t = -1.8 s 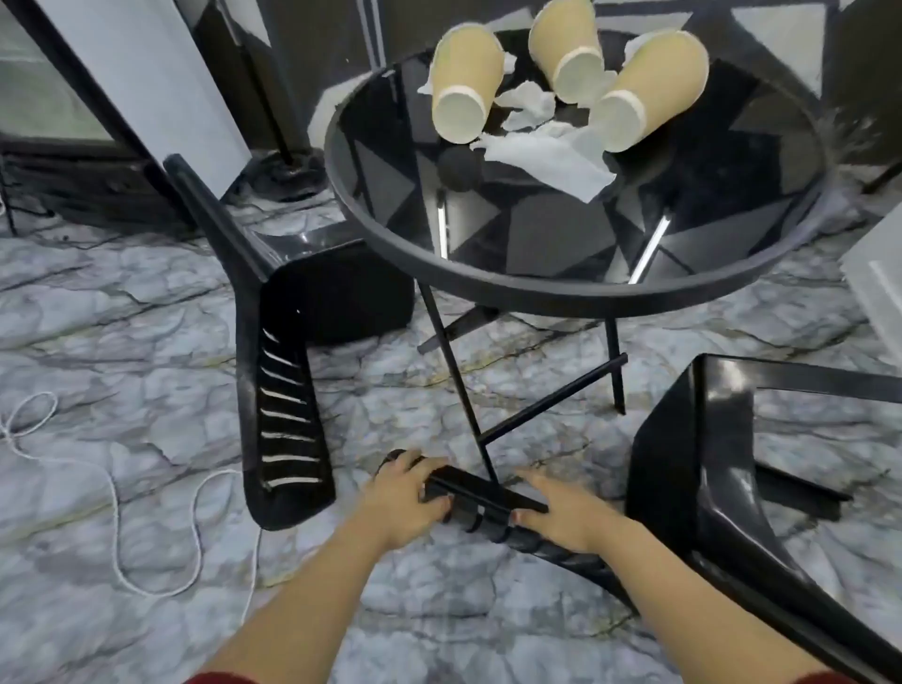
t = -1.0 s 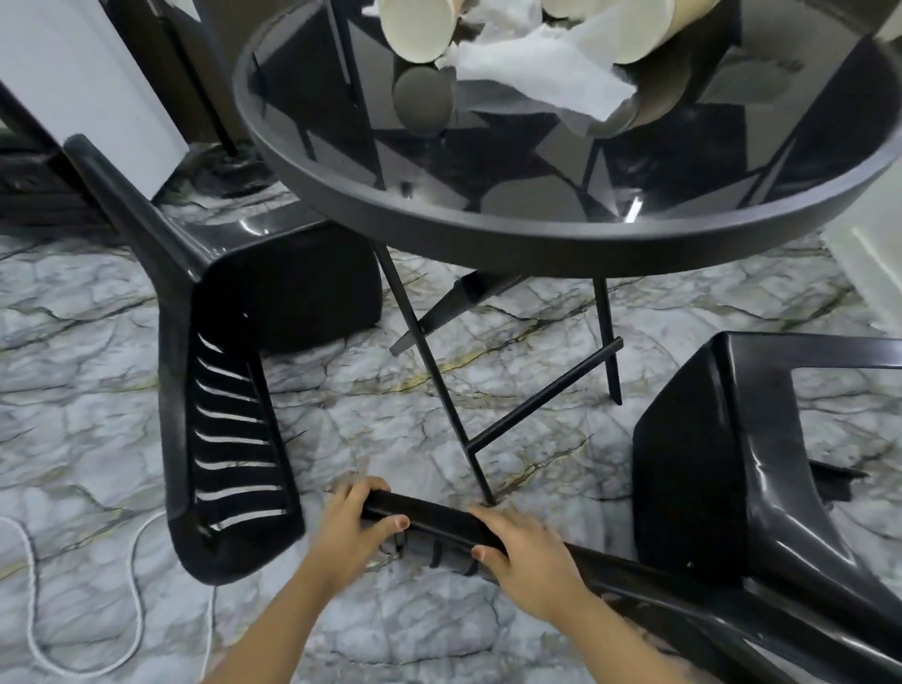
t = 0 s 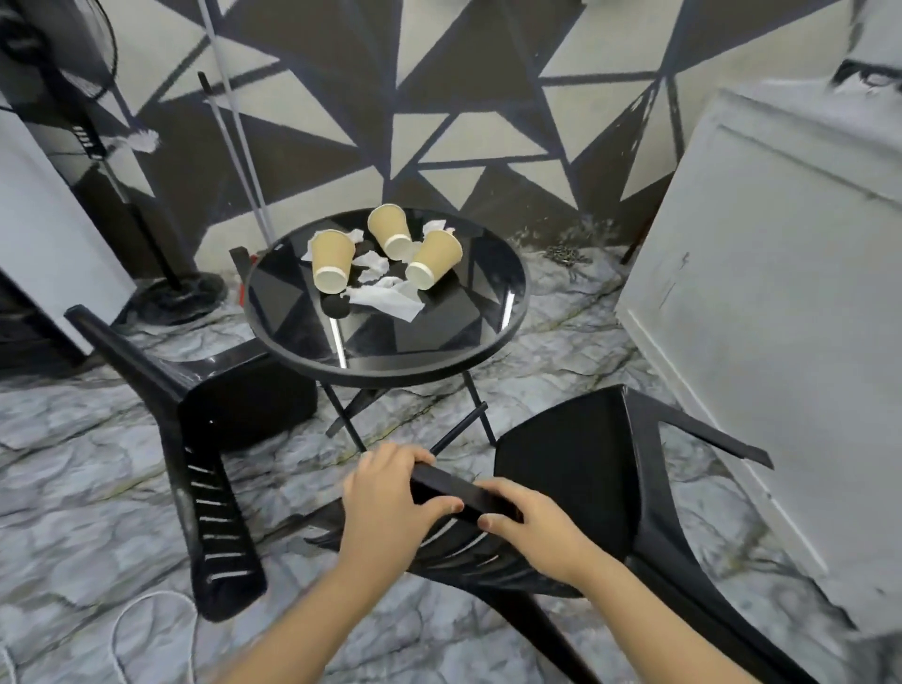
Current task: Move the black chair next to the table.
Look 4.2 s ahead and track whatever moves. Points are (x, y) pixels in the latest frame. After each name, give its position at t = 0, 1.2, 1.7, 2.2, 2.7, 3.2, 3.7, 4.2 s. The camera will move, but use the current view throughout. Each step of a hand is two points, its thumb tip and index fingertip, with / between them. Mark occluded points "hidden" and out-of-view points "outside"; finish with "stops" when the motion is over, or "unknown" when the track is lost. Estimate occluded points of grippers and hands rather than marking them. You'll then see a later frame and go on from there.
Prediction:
black plastic chair: (564, 529) outside (881, 665) (899, 618) (898, 520) (897, 391) (893, 343) (822, 322)
left hand: (465, 495)/(437, 459) outside/(839, 551) (712, 577)/(722, 551) (703, 531)/(688, 502) (731, 367)/(722, 371) (761, 271)/(777, 269) (720, 256)/(729, 252) (658, 286)/(673, 272)
right hand: (475, 517)/(461, 490) (888, 570)/outside outside outside outside outside outside (876, 235)/outside

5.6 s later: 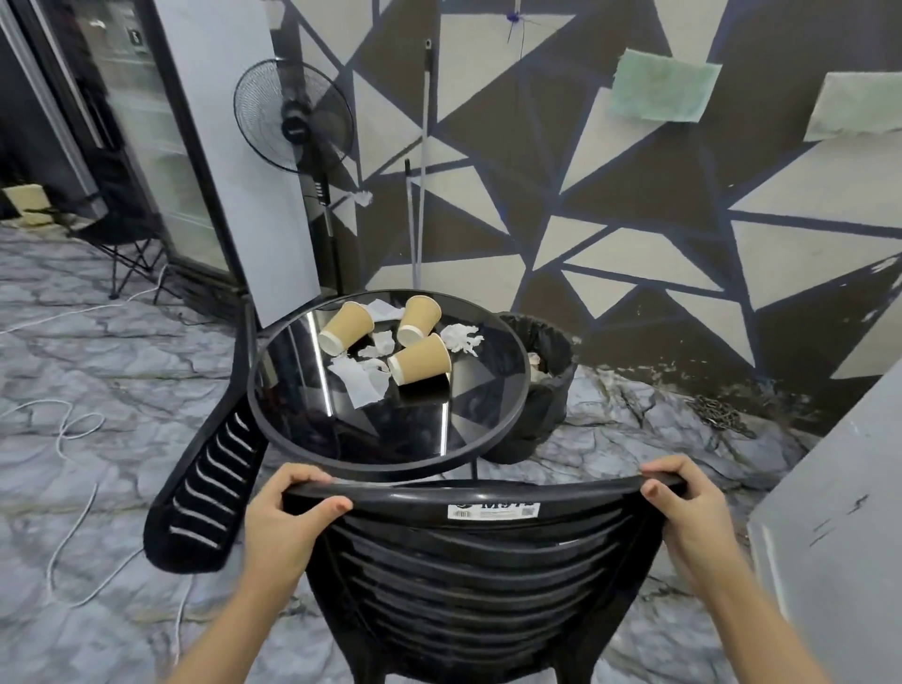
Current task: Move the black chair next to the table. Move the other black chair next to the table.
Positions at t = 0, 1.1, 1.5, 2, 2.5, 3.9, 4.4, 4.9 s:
black plastic chair: (482, 592) (505, 538) (517, 565) (512, 566) (508, 591) (509, 594) (454, 572) (454, 572)
left hand: (346, 501)/(331, 489) (434, 525)/(414, 504) (476, 590)/(442, 572) (487, 610)/(448, 579) (466, 645)/(449, 619) (457, 678)/(427, 594) outside/(160, 641) outside
right hand: (636, 485)/(641, 478) (635, 419)/(649, 404) (662, 459)/(672, 438) (660, 480)/(662, 456) (669, 501)/(672, 484) (675, 467)/(654, 457) (300, 566)/(289, 498) outside/(29, 673)

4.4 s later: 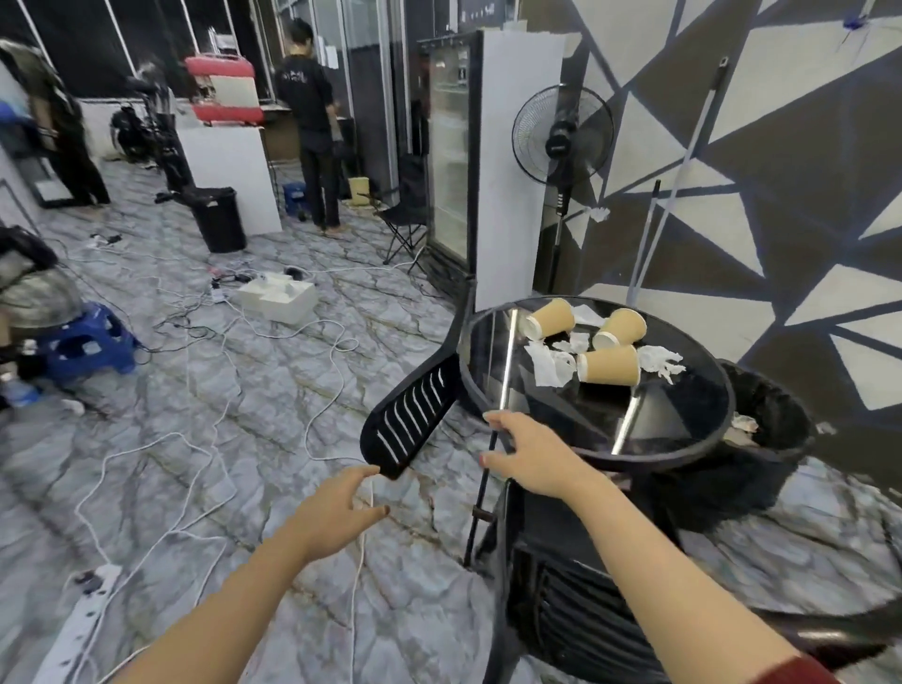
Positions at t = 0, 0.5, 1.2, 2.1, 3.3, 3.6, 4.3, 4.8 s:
black plastic chair: (423, 402) (423, 402) (423, 402) (423, 402) (423, 402) (423, 402) (423, 402) (443, 346)
left hand: (388, 501)/(383, 462) (221, 479)/(217, 448) (256, 404)/(251, 392) (240, 334)/(240, 333) (385, 273)/(395, 275) (401, 271)/(414, 276) (411, 332)/(425, 339) (408, 376)/(419, 385)
right hand: (477, 451)/(481, 409) (298, 488)/(320, 446) (320, 409)/(330, 393) (300, 345)/(313, 342) (398, 299)/(410, 306) (394, 294)/(409, 304) (387, 352)/(399, 365) (399, 389)/(409, 395)

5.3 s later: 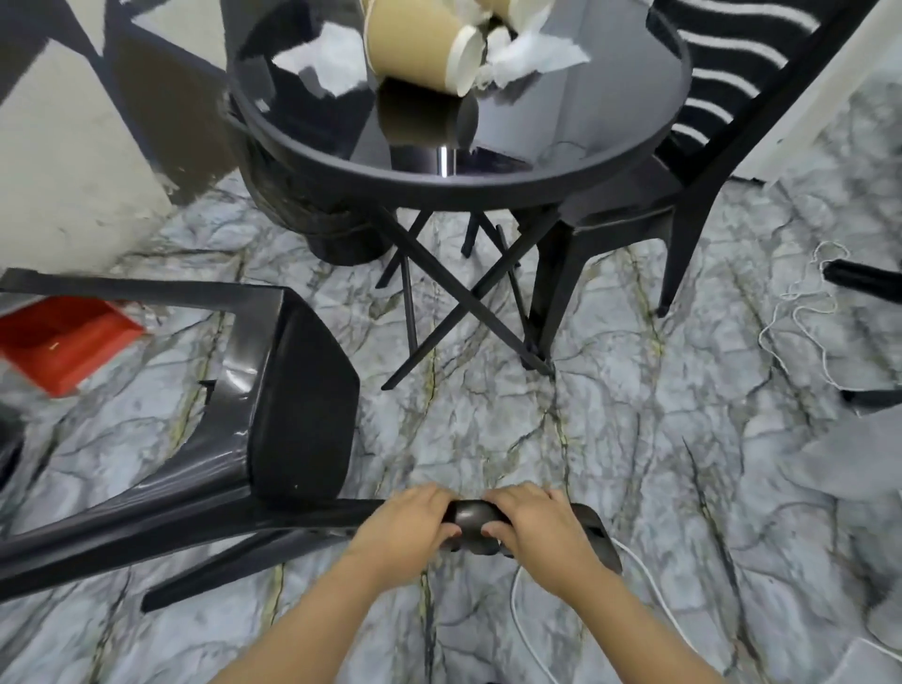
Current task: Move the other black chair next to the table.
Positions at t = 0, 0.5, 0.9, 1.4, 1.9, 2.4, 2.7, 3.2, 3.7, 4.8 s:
black plastic chair: (289, 479) (221, 452) (138, 465) outside outside outside outside outside outside (3, 271)
left hand: (457, 518)/(457, 491) (287, 472)/(307, 442) outside unknown
right hand: (483, 510)/(475, 482) (545, 463)/(516, 427) (54, 562)/(10, 486) unknown

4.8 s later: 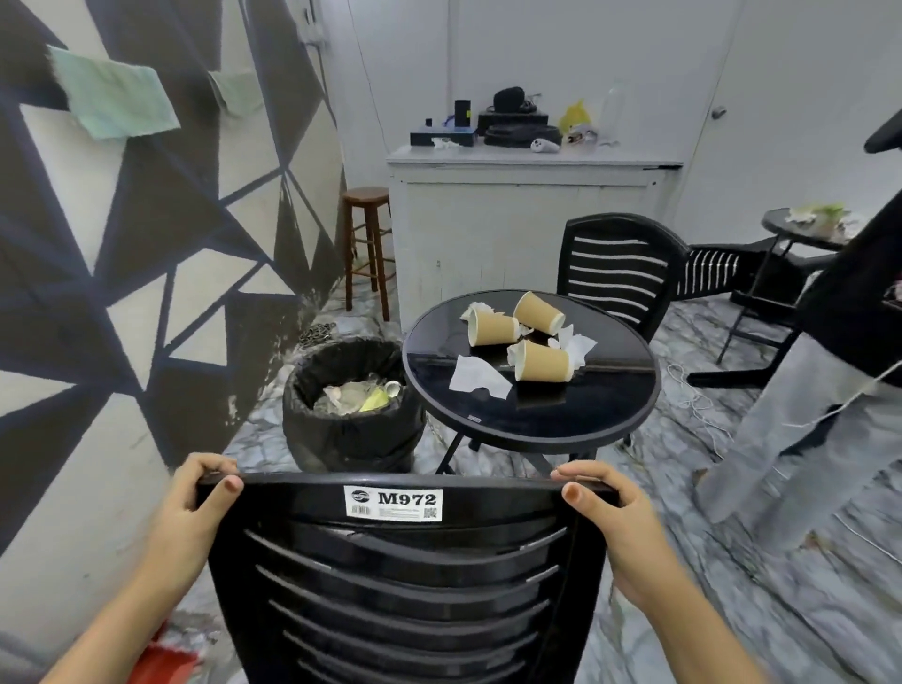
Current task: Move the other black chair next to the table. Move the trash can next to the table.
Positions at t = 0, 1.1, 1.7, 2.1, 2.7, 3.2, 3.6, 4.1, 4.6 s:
black plastic chair: (402, 592) (460, 538) (473, 558) (461, 547) (472, 561) (478, 559) (488, 565) (510, 539) (510, 539)
left hand: (245, 473)/(240, 478) (360, 369)/(355, 364) (346, 411)/(350, 397) (316, 404)/(333, 394) (321, 456)/(325, 434) (320, 455)/(333, 435) (315, 457)/(330, 435) (268, 452)/(282, 423) (193, 482)/(201, 465)
right hand: (564, 491)/(557, 475) (537, 461)/(547, 453) (564, 516)/(579, 506) (511, 520)/(529, 513) (521, 584)/(539, 568) (525, 590)/(540, 576) (540, 597)/(546, 573) (265, 441)/(271, 405) (208, 482)/(247, 447)

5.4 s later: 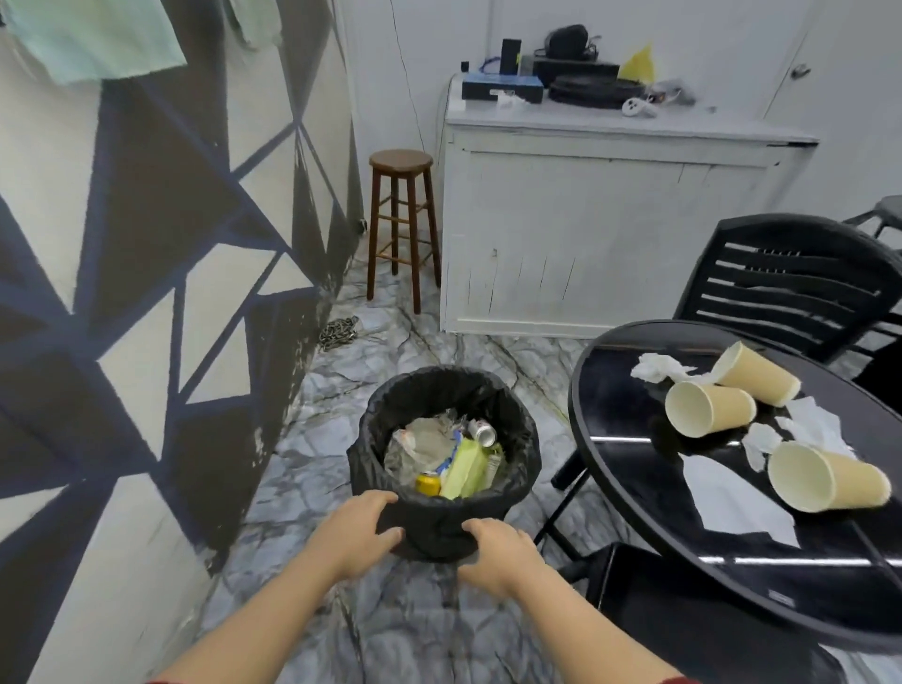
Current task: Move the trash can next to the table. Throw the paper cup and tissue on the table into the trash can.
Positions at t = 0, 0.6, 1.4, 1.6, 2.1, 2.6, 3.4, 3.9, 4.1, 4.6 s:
tan paper cup: (709, 408) (709, 408) (709, 408) (709, 408) (708, 418) (699, 437) (687, 433) (545, 356) (465, 384) (414, 445)
tan paper cup: (826, 479) (826, 479) (826, 479) (826, 479) (808, 478) (803, 496) (786, 472) (606, 361) (523, 384) (445, 462)
left hand: (402, 523)/(397, 488) (466, 404)/(471, 384) (590, 390)/(601, 376) (651, 389)/(661, 371) (767, 398)/(778, 376) (740, 436)/(768, 402) (716, 423)/(746, 393) (567, 348)/(572, 309) (485, 374)/(486, 337) (426, 438)/(424, 409)
right hand: (457, 565)/(462, 516) (497, 434)/(507, 417) (633, 403)/(661, 386) (694, 404)/(727, 389) (815, 428)/(851, 426) (808, 440)/(881, 461) (777, 423)/(845, 432) (594, 340)/(639, 316) (509, 361)/(543, 337) (432, 451)/(454, 422)

